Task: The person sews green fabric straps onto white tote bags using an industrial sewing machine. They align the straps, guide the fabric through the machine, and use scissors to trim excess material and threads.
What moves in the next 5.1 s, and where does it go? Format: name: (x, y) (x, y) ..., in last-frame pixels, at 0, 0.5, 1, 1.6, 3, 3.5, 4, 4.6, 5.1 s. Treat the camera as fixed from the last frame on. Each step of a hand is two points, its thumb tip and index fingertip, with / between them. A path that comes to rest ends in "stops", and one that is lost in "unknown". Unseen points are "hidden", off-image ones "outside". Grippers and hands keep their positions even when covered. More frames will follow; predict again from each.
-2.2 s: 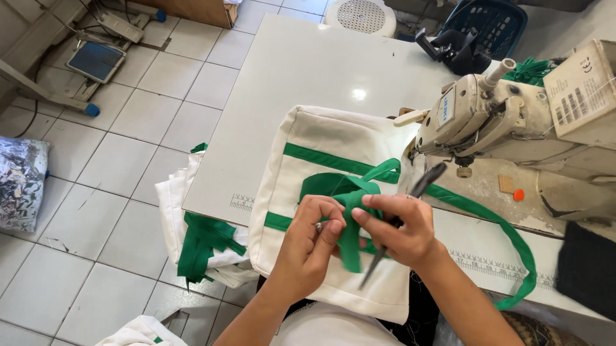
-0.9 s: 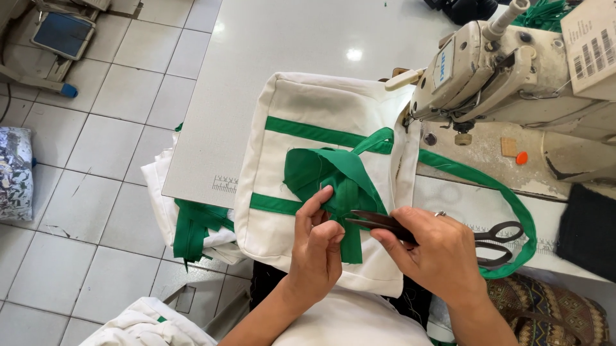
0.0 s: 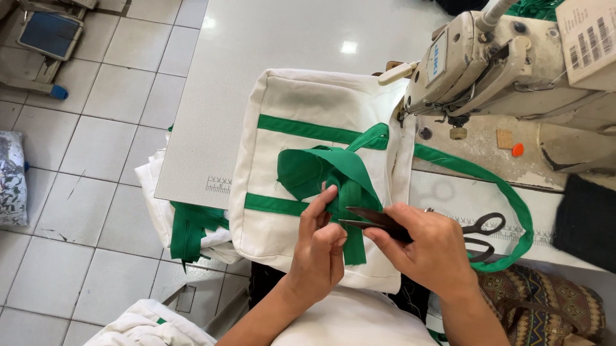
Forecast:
black metal scissors: (424, 231) (533, 208) (592, 229) stops
green fabric strip: (332, 187) (243, 236) (371, 239) (399, 231) hidden hidden hidden (408, 222) (418, 210)
green fabric strip: hidden hidden hidden (433, 212) (566, 260) (533, 182) (524, 175) stops
left hand: (334, 233)/(339, 239) (240, 245)/(226, 236) (404, 210)/(377, 211) (413, 186)/(414, 200) (472, 150)/(469, 156) (522, 119)/(511, 126) (394, 199)/(396, 183) (380, 159)/(381, 152) (388, 143)/(396, 136)
right hand: (368, 233)/(388, 224) (523, 211)/(534, 203) (516, 208)/(519, 194) (425, 217)/(448, 183) unknown

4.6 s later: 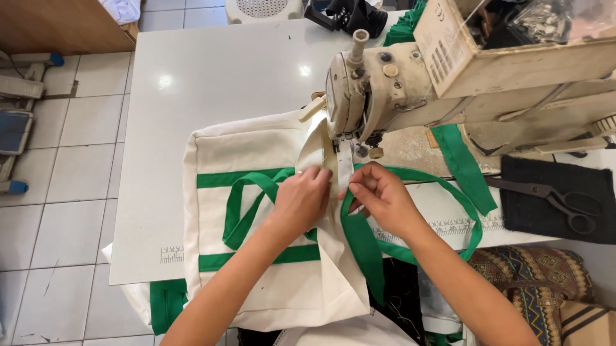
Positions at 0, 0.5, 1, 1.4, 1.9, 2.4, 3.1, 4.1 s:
white tote bag with green handles: (271, 219) (275, 215) (275, 216) (274, 210) (272, 215) (271, 216) (268, 210) (261, 207)
green fabric strip: (362, 245) (371, 229) (374, 228) (369, 225) (358, 222) (358, 226) (347, 221) (343, 219)
left hand: (328, 185)/(327, 179) (330, 170)/(336, 161) (331, 179)/(338, 167) (345, 174)/(343, 171) (329, 165)/(319, 162) (336, 167)/(331, 165) (320, 179)/(324, 167) (328, 173)/(332, 157)
right hand: (351, 188)/(352, 183) (358, 173)/(357, 169) (351, 186)/(353, 184) (353, 167)/(354, 161) (349, 176)/(346, 174) (349, 182)/(348, 178) (353, 173)/(342, 174) (351, 171)/(328, 170)

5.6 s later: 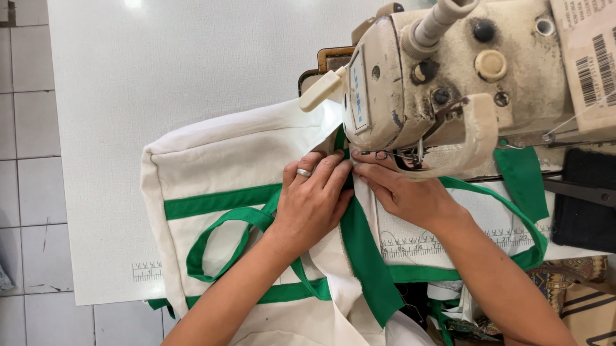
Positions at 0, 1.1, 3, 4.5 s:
right hand: (363, 174)/(352, 169) (360, 164)/(372, 149) (406, 133)/(383, 132) (376, 161)/(383, 138)

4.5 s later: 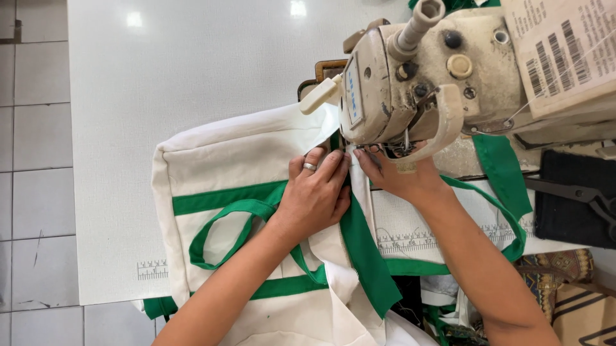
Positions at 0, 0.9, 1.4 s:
left hand: (344, 191)/(347, 156) (346, 175)/(344, 161) (348, 181)/(347, 165)
right hand: (371, 164)/(377, 142) (461, 173)/(461, 156) (577, 164)/(574, 154)

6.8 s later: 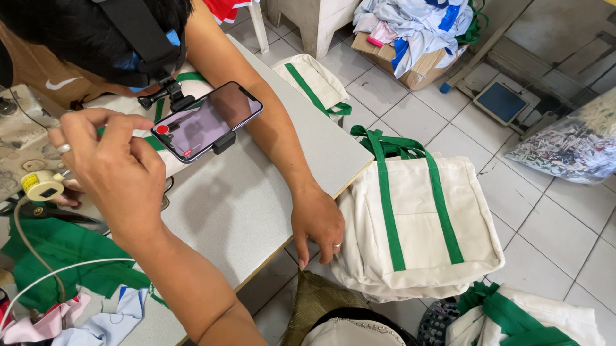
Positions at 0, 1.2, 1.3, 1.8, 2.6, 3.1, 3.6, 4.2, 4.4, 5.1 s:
left hand: (122, 154)/(149, 127) (555, 237)/(556, 226) outside outside outside outside outside outside outside outside

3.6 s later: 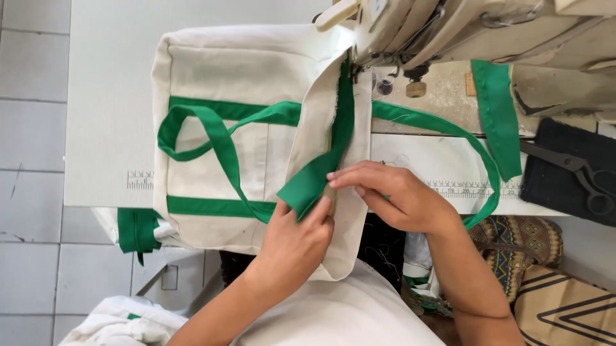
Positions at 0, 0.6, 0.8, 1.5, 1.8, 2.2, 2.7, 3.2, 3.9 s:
black metal scissors: (576, 168) (576, 168) (543, 175) (420, 200) (422, 197) (431, 211) (420, 222) (475, 206) (426, 222)
white tote bag with green handles: (260, 152) (259, 152) (255, 152) (258, 152) (256, 150) (256, 147) (258, 149) (239, 162) (249, 158)
green fabric strip: (329, 154) (332, 154) (330, 154) (329, 153) (327, 149) (326, 150) (327, 150) (311, 162) (311, 162)
left hand: (309, 221)/(318, 232) (333, 212)/(320, 218) (328, 214)/(318, 222) (329, 219)/(324, 221) (328, 217)/(324, 220) (329, 215)/(323, 217) (331, 218)/(323, 222) (302, 240)/(295, 243) (317, 243)/(312, 247)
right hand: (362, 187)/(337, 182) (495, 152)/(492, 140) (531, 164)/(535, 136) (364, 212)/(380, 200) (361, 204)/(376, 198) (378, 228)/(389, 215) (361, 232)/(370, 225) (457, 214)/(465, 202) (373, 244)/(387, 225)

